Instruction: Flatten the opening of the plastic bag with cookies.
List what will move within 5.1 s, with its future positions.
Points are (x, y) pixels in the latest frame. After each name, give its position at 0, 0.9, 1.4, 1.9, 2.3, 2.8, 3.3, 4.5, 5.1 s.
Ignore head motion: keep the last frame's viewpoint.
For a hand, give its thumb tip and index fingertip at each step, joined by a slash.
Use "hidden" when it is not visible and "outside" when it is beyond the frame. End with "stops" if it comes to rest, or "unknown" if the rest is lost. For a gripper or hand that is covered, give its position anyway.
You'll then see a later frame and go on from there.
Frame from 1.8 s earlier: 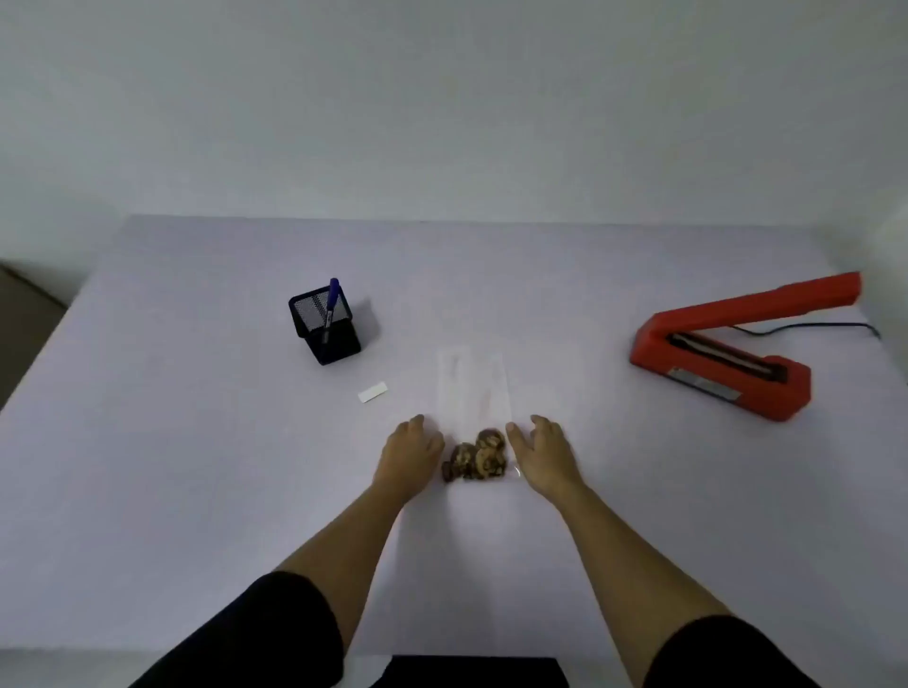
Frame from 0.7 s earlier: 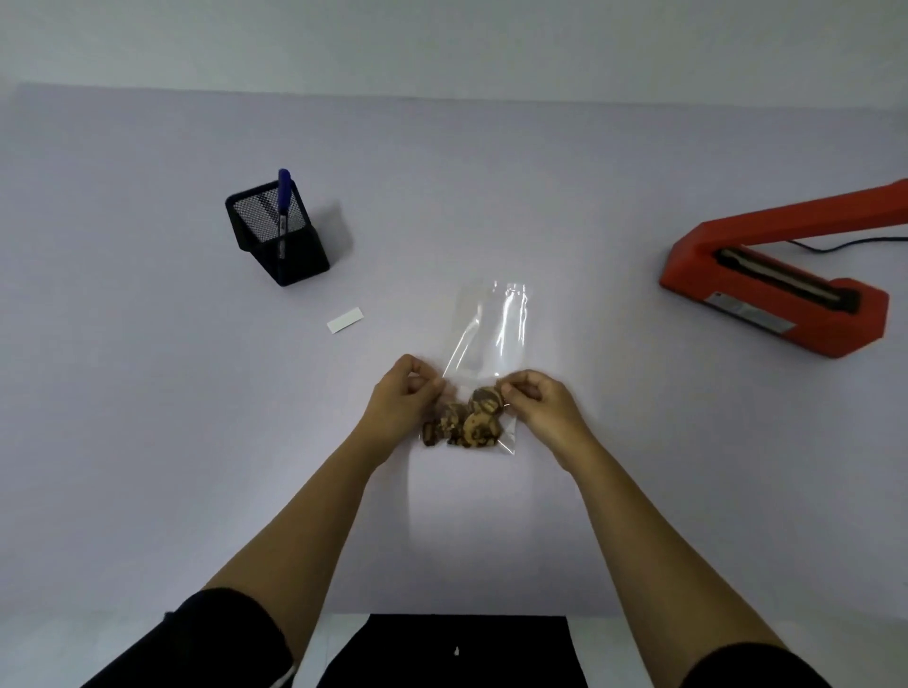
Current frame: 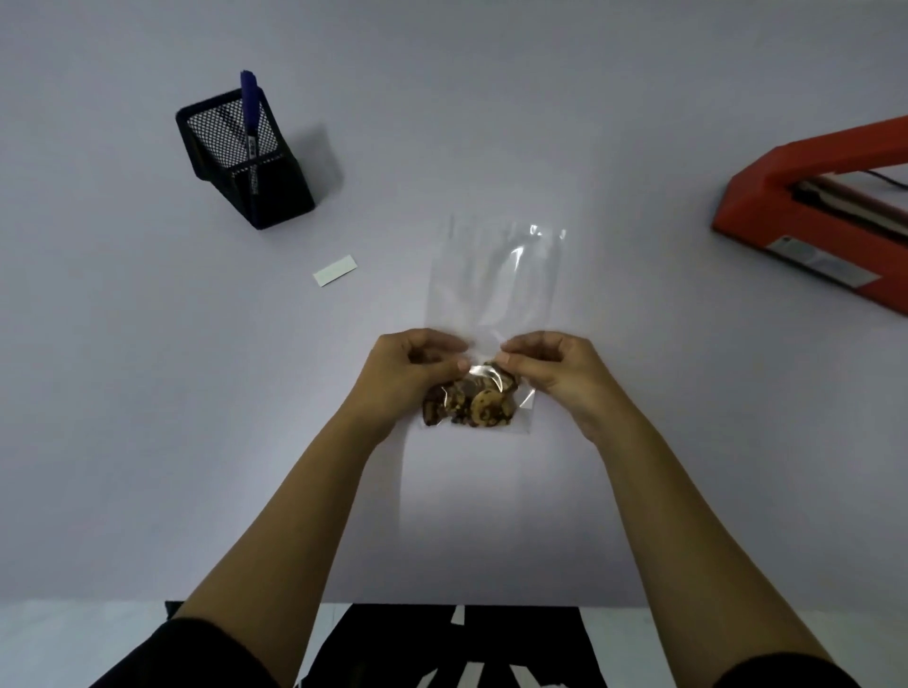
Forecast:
clear plastic bag of cookies: (487, 333) (481, 345) (487, 346) (490, 339) (492, 345) (489, 341) (488, 348) (483, 352) (482, 353)
left hand: (466, 367)/(464, 351) (458, 390)/(447, 369) (473, 381)/(446, 349) (464, 365)/(475, 357) (459, 366)/(462, 355) (455, 368)/(435, 322) (443, 374)/(462, 362) (453, 355)/(458, 355) (464, 349)/(462, 282)
right hand: (498, 360)/(504, 350) (492, 371)/(500, 362) (488, 376)/(502, 359) (494, 367)/(492, 354) (509, 359)/(504, 338) (519, 363)/(512, 362) (520, 367)/(507, 354) (504, 343)/(503, 334) (497, 343)/(498, 281)

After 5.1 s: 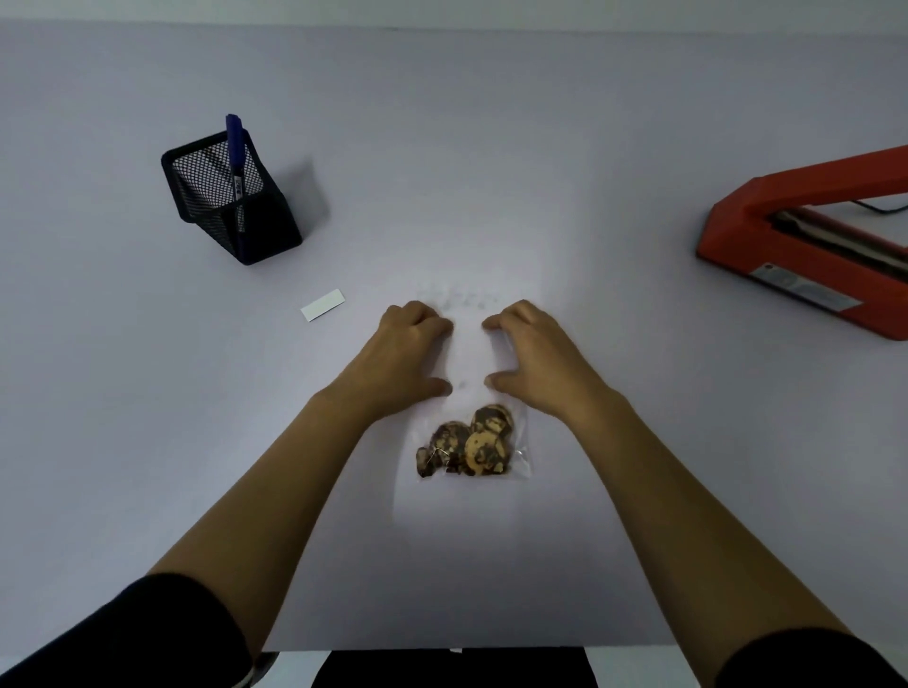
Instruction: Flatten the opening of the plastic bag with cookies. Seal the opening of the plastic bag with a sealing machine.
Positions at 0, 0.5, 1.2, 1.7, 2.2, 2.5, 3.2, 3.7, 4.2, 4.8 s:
clear plastic bag of cookies: (471, 387) (470, 386) (471, 385) (470, 385) (470, 386) (471, 386) (473, 386) (487, 417) stops
left hand: (453, 383)/(449, 315) (449, 385)/(444, 329) (454, 387)/(447, 292) (451, 386)/(447, 317) (445, 387)/(450, 334) (449, 383)/(454, 332) (453, 390)/(448, 305) (455, 353)/(462, 286) (681, 298)/(680, 234) (796, 270)/(749, 215)
right hand: (485, 376)/(486, 314) (492, 375)/(485, 336) (485, 377)/(493, 294) (485, 376)/(484, 319) (491, 374)/(486, 329) (488, 375)/(483, 334) (488, 380)/(499, 315) (500, 349)/(527, 298) (803, 335)/(833, 310) (907, 345)/outside

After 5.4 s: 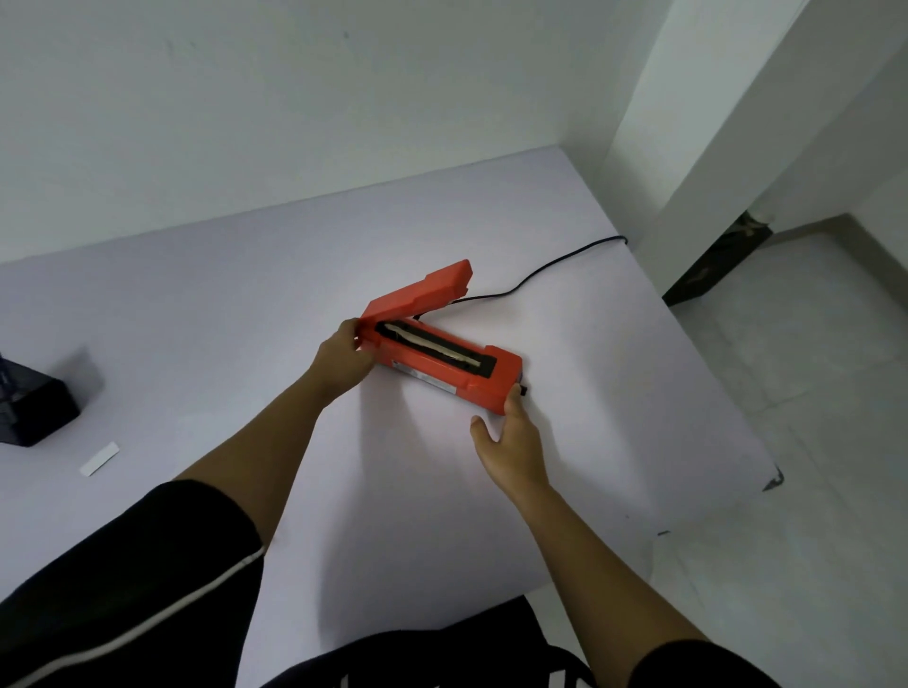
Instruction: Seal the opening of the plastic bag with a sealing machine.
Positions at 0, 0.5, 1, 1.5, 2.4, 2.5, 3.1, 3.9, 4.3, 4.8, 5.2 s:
clear plastic bag of cookies: (249, 505) (249, 505) (249, 505) (238, 490) (373, 420) (392, 417) (415, 417) (413, 418) stops
left hand: (379, 345)/(362, 318) (373, 303)/(366, 297) (253, 379)/(239, 366) (187, 478)/(175, 491) (333, 398)/(344, 414) (352, 395)/(362, 410) (383, 387)/(390, 404) stops
right hand: (474, 414)/(513, 378) (472, 423)/(514, 380) (377, 435)/(377, 407) (251, 457)/(279, 445) (412, 416)/(405, 416) (428, 415)/(422, 417) (454, 410)/(448, 413) (380, 248)/(356, 195) (421, 267)/(428, 265) (478, 329)/(482, 302) (482, 350)/(486, 318)

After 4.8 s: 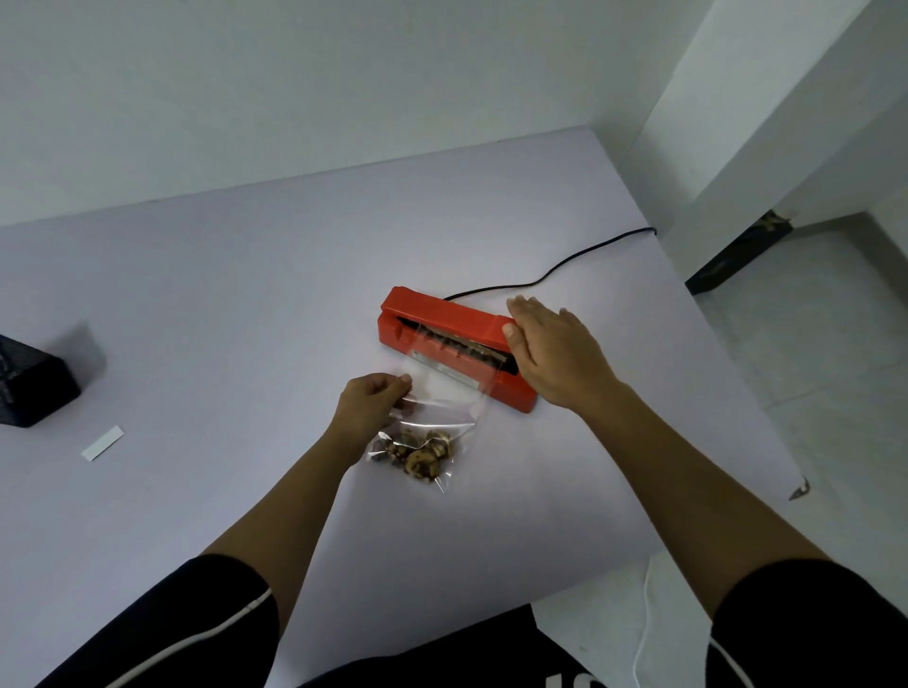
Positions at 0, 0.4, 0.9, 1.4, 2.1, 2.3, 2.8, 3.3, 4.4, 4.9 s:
clear plastic bag of cookies: (433, 416) (428, 417) (426, 414) (425, 415) (425, 414) (427, 413) (426, 414) (430, 411) (444, 396) (446, 398)
left hand: (407, 377)/(411, 395) (403, 377)/(408, 395) (403, 378)/(411, 396) (403, 380)/(411, 394) (402, 379)/(410, 396) (404, 378)/(411, 395) (402, 381)/(410, 397) (404, 378)/(409, 395) (419, 339)/(419, 346) (428, 342)/(430, 346)
right hand: (511, 327)/(513, 297) (511, 347)/(515, 313) (510, 345)/(514, 314) (512, 346)/(514, 315) (511, 347)/(512, 314) (512, 346)/(513, 313) (494, 345)/(506, 298) (370, 217)/(394, 157) (499, 397)/(531, 332) (499, 396)/(531, 331)

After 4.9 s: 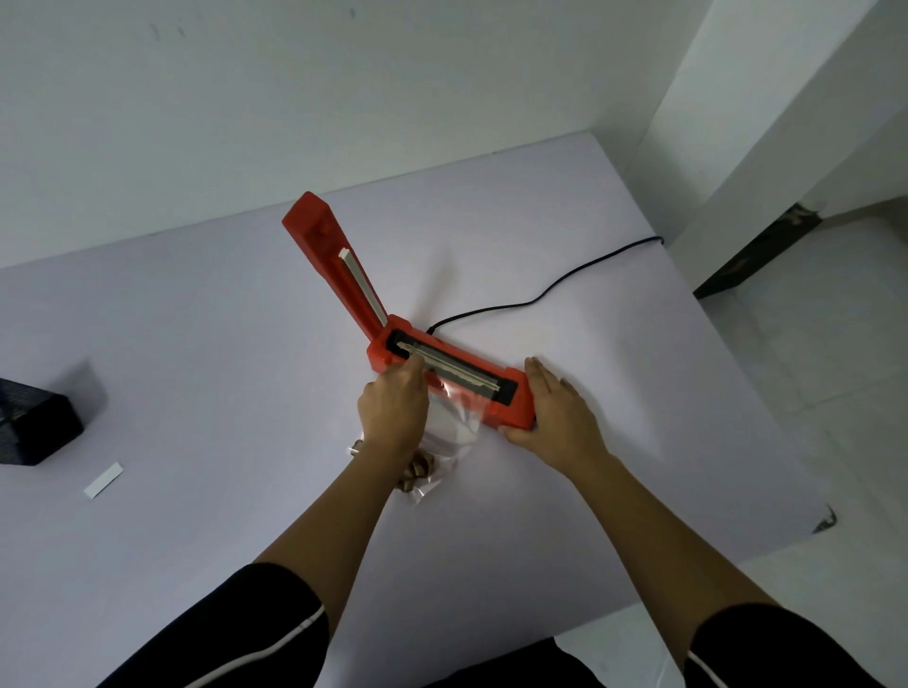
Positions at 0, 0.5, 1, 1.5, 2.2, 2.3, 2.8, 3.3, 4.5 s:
clear plastic bag of cookies: (437, 431) (441, 430) (442, 432) (441, 429) (438, 430) (438, 431) (447, 432) (406, 413) (294, 527)
red heat sealing machine: (453, 374) (452, 376) (451, 374) (452, 372) (451, 371) (451, 371) (451, 370) (454, 370) (470, 362)
left hand: (420, 371)/(423, 374) (411, 360)/(405, 365) (416, 377)/(419, 391) (427, 374)/(424, 369) (425, 376)/(425, 379) (423, 377)/(424, 381) (433, 382)/(432, 391) (354, 371)/(362, 382) (258, 466)/(245, 473)
right hand: (495, 425)/(528, 355) (496, 425)/(529, 355) (496, 426)/(528, 355) (494, 425)/(528, 356) (494, 426)/(528, 355) (493, 427)/(527, 356) (494, 427)/(529, 356) (497, 423)/(538, 346) (332, 529)/(346, 523)

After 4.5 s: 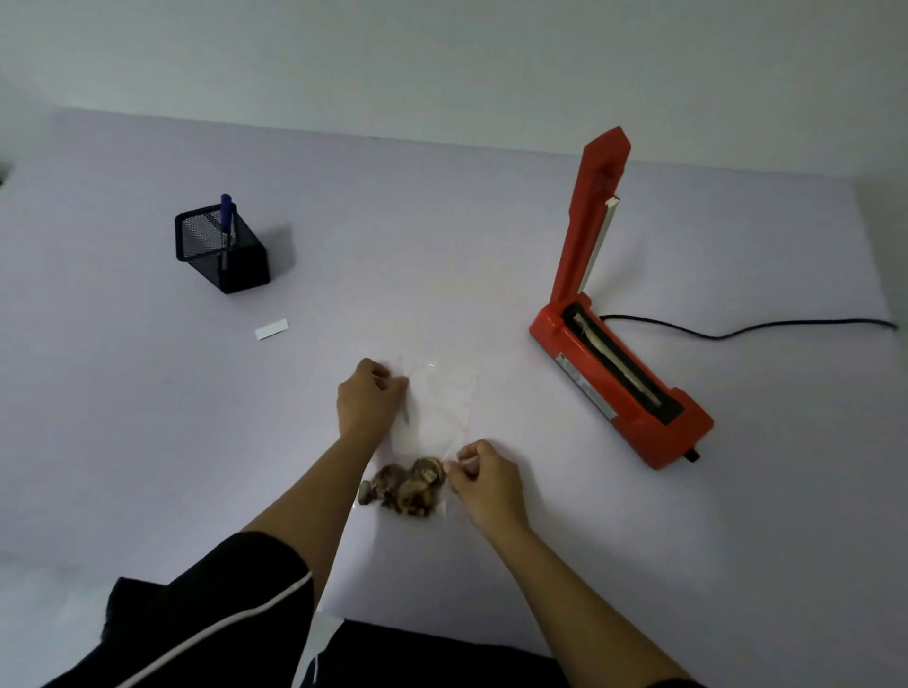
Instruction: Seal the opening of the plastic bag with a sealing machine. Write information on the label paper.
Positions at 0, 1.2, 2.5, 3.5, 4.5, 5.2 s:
blue marker pen: (226, 234) (228, 230) (233, 153) (299, 301) (295, 314) (291, 326)
left hand: (400, 375)/(385, 377) (175, 243)/(200, 257) (192, 209)/(217, 231) (172, 343)/(166, 328) (264, 341)/(261, 330) (253, 335)/(253, 318)
right hand: (445, 461)/(458, 463) (215, 203)/(233, 193) (223, 106)/(212, 161) (270, 273)/(266, 297) (262, 290)/(262, 309) (248, 291)/(269, 322)

